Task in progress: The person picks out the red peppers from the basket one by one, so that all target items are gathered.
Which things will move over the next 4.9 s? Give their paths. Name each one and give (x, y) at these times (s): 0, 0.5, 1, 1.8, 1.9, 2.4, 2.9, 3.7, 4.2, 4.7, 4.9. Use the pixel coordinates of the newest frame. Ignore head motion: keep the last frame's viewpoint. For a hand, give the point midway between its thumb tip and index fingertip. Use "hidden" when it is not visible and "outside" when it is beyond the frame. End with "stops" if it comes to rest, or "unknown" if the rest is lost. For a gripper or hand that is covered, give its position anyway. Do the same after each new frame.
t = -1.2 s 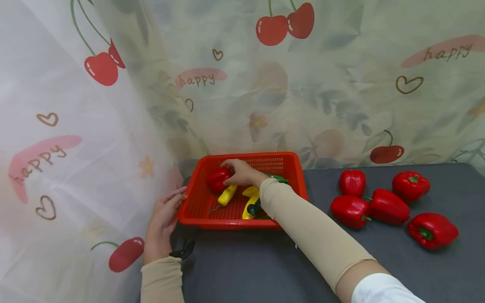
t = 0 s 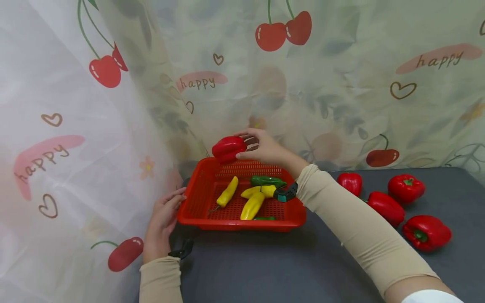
red bell pepper: (229, 149) (271, 152) (310, 161) (356, 194) (359, 199) (365, 219) (366, 230) (363, 242) (368, 245) (371, 246) (372, 246)
right hand: (236, 146) (280, 150) (319, 160) (366, 192) (368, 196) (374, 214) (373, 224) (370, 233) stops

